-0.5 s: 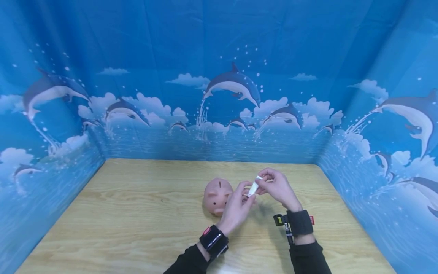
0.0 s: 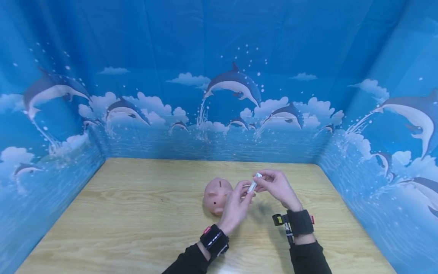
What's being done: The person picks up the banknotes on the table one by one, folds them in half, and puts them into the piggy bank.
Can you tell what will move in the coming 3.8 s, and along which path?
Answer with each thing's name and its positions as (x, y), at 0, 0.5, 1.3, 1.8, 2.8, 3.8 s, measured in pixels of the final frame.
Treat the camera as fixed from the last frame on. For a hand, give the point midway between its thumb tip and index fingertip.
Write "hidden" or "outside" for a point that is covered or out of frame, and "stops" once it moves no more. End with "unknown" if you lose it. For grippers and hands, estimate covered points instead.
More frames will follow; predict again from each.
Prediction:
folded pale banknote: (254, 184) (253, 182) (253, 181) (254, 181) (253, 178) (244, 180)
left hand: (252, 188) (251, 186) (251, 188) (251, 188) (249, 187) (221, 184)
right hand: (252, 177) (249, 180) (249, 179) (248, 179) (249, 178) (240, 181)

